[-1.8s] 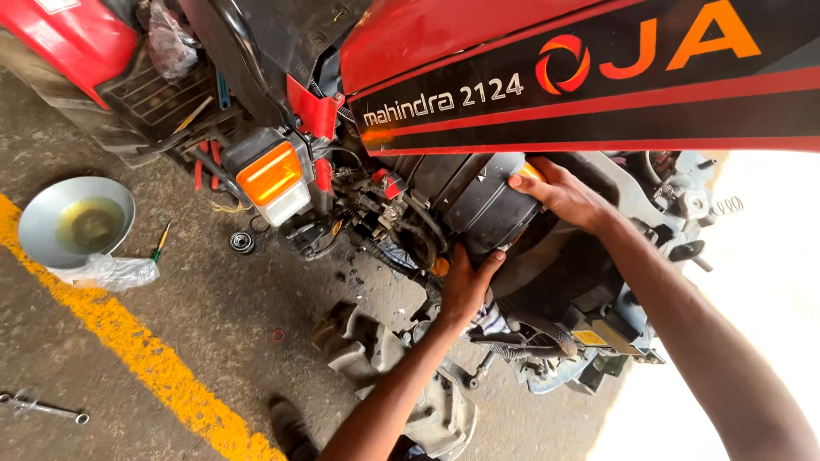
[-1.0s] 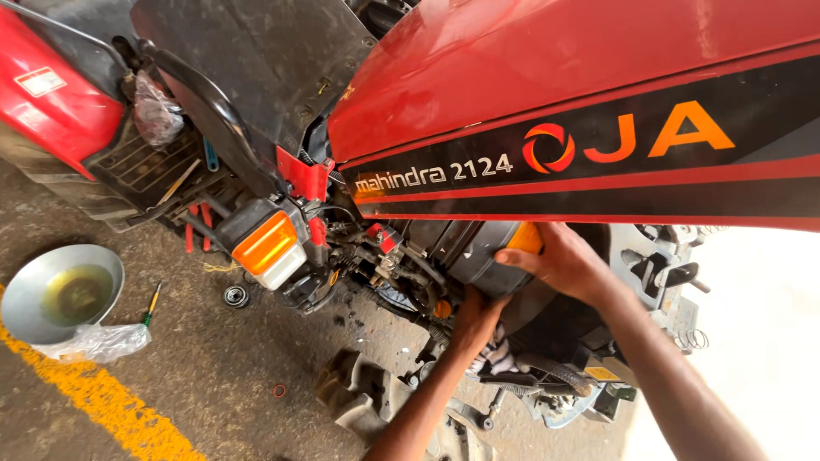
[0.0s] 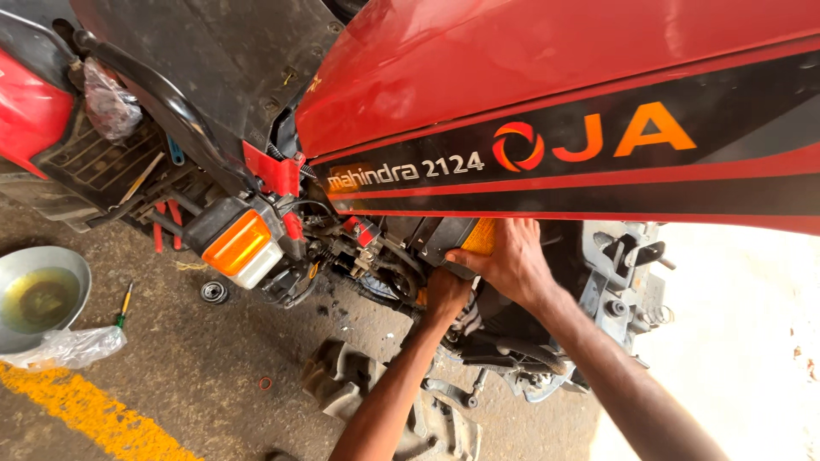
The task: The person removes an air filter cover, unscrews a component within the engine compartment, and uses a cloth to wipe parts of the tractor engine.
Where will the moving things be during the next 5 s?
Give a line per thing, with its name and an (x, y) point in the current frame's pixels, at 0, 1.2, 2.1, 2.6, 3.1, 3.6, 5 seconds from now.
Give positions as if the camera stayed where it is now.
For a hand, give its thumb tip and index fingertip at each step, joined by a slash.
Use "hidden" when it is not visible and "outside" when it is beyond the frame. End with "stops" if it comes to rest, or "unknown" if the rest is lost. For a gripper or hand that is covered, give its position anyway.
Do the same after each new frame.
black air filter cover with yellow label: (466, 241) (462, 275) (458, 287) (457, 294) (452, 296) (447, 295) (442, 304)
left hand: (470, 259)/(467, 260) (417, 231)/(417, 206) (420, 233)/(418, 208) (420, 238)/(417, 210) (419, 244)/(415, 215) (422, 249)/(418, 219) (407, 293)/(408, 261)
right hand: (451, 262)/(482, 198) (511, 238)/(490, 232) (506, 236)/(494, 232) (505, 229)/(492, 223) (502, 228)/(488, 222) (498, 227)/(485, 220) (510, 223)/(495, 216)

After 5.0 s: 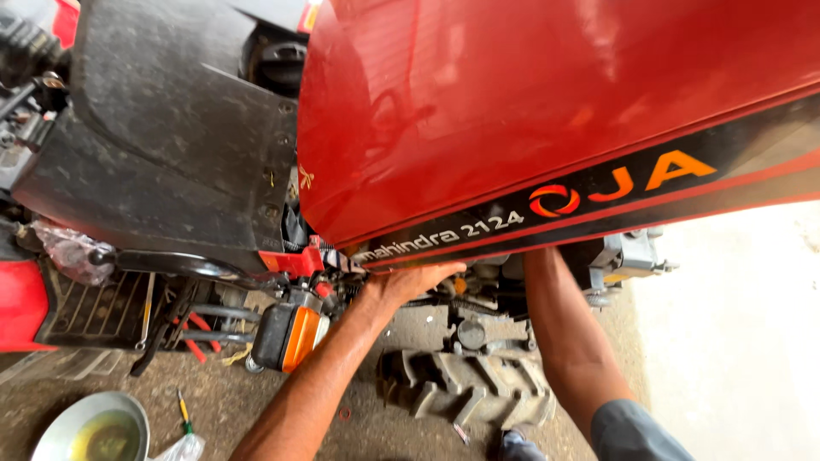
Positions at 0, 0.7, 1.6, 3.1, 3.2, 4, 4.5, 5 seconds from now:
black air filter cover with yellow label: (492, 261) (499, 243) (515, 233) (513, 234) (513, 240) (498, 234) (503, 243) (500, 241)
left hand: (463, 269)/(453, 239) (450, 240)/(442, 239) (447, 223)/(438, 229) (514, 265)/(486, 246) (519, 268)/(490, 247) (521, 262)/(510, 254) (523, 266)/(509, 254) (517, 260)/(508, 260)
right hand: (533, 163)/(514, 160) (526, 197)/(507, 191) (559, 211)/(546, 198) (530, 197)/(521, 190) (530, 193)/(518, 190) (520, 195)/(511, 196) (514, 212)/(504, 204) (505, 217)/(496, 208)

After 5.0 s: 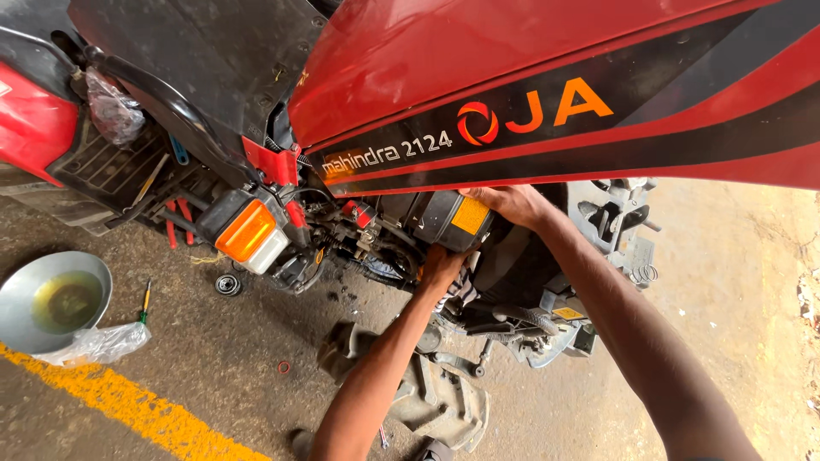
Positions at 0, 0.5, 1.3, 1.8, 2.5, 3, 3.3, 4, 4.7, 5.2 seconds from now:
black air filter cover with yellow label: (461, 220) (449, 225) (495, 273) (495, 273) (495, 273) (495, 273) (495, 273) hidden hidden hidden
black and white striped cloth: (456, 287) (456, 287) outside outside outside outside outside outside outside (660, 146)
left hand: (478, 246)/(471, 245) (457, 268)/(448, 259) outside/(510, 417) outside outside outside outside/(805, 412) (811, 254)/(796, 250) (762, 109)/(751, 98) (582, 172)/(581, 165)
right hand: (467, 194)/(462, 186) (454, 195)/(455, 179) (507, 442)/(512, 414) outside outside outside outside (799, 248)/(801, 230) (733, 107)/(706, 125) (644, 121)/(640, 120)

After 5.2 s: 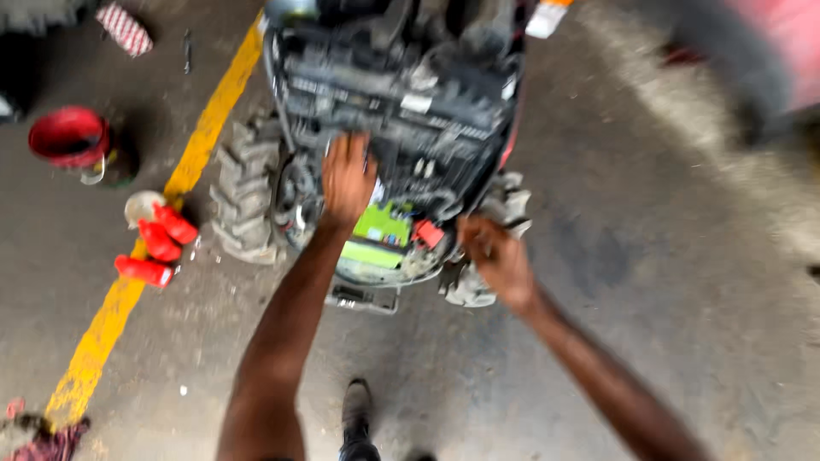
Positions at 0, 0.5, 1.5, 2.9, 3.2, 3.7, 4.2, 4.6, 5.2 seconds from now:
black and white striped cloth: (373, 186) (391, 180) (387, 178) (540, 86) (519, 50) (532, 48) (527, 41) (532, 49) (527, 52)
left hand: (370, 155)/(366, 133) (388, 132)/(374, 97) (382, 135)/(371, 99) (427, 48)/(411, 40) (414, 31)/(396, 21) (417, 24)/(400, 8) (431, 29)/(413, 5) (424, 20)/(411, 7) (402, 28)/(391, 18)
right hand: (469, 239)/(462, 226) (395, 45)/(413, 45) (383, 41)/(399, 42) (543, 56)/(532, 41) (508, 11)/outside (503, 9)/outside (503, 8)/outside (506, 9)/outside (500, 14)/outside

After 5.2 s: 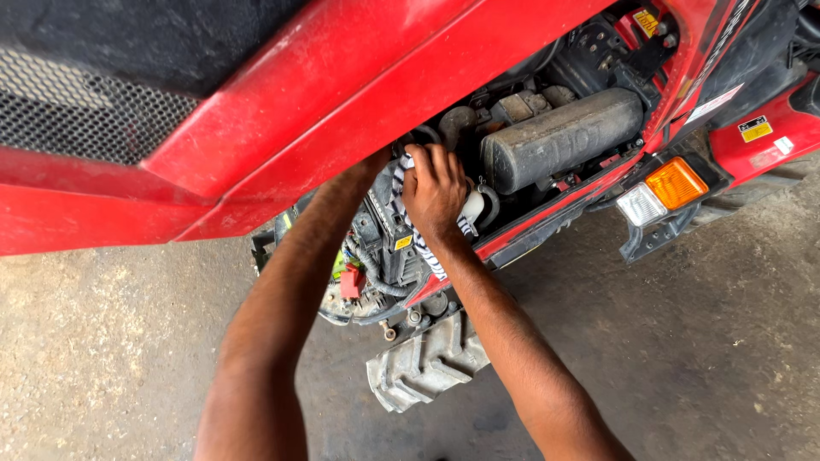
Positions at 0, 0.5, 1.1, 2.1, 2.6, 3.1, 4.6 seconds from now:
left hand: (379, 118)/(379, 105) (334, 103)/(333, 90) (303, 109)/(302, 98) (294, 122)/(291, 113) (313, 120)/(309, 111) (312, 114)/(307, 106) (294, 127)/(287, 122)

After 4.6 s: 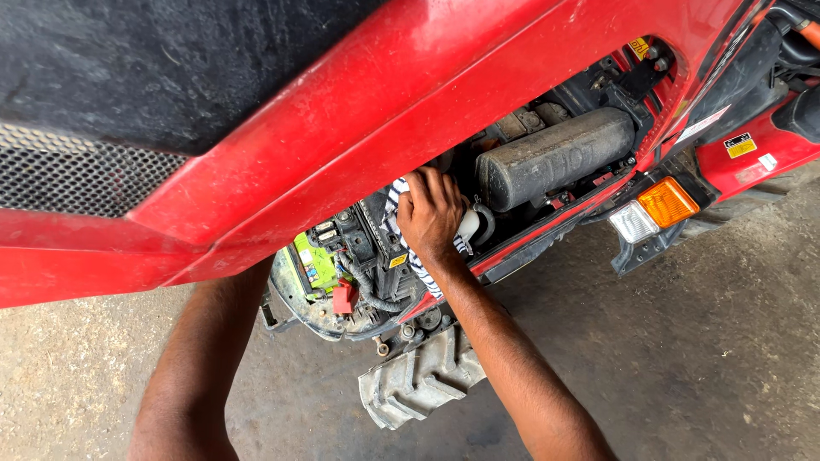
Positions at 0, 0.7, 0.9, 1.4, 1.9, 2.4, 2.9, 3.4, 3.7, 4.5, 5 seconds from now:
black and white striped cloth: (406, 230) (405, 231) (405, 230) (410, 240) (425, 259) (243, 396) (178, 333) (61, 218) (79, 165) (203, 68) (261, 93)
small round black cap: hidden hidden hidden hidden (279, 395) (106, 459) (13, 355) hidden hidden hidden (188, 1)
left hand: (289, 148)/(281, 142) (311, 139)/(302, 134) (298, 137)/(288, 133) (346, 154)/(336, 154) (271, 372)/(284, 350) (90, 442)/(118, 409) outside/(19, 312) (61, 201)/(87, 184) (92, 156)/(115, 145) (207, 55)/(226, 54) outside
right hand: (415, 189)/(406, 166) (413, 190)/(402, 169) (412, 189)/(403, 170) (409, 188)/(402, 173) (433, 205)/(424, 194) (268, 340)/(254, 338) (215, 295)/(188, 299) (78, 219)/(64, 202) (95, 166)/(92, 157) (210, 64)/(214, 60) (289, 108)/(288, 93)

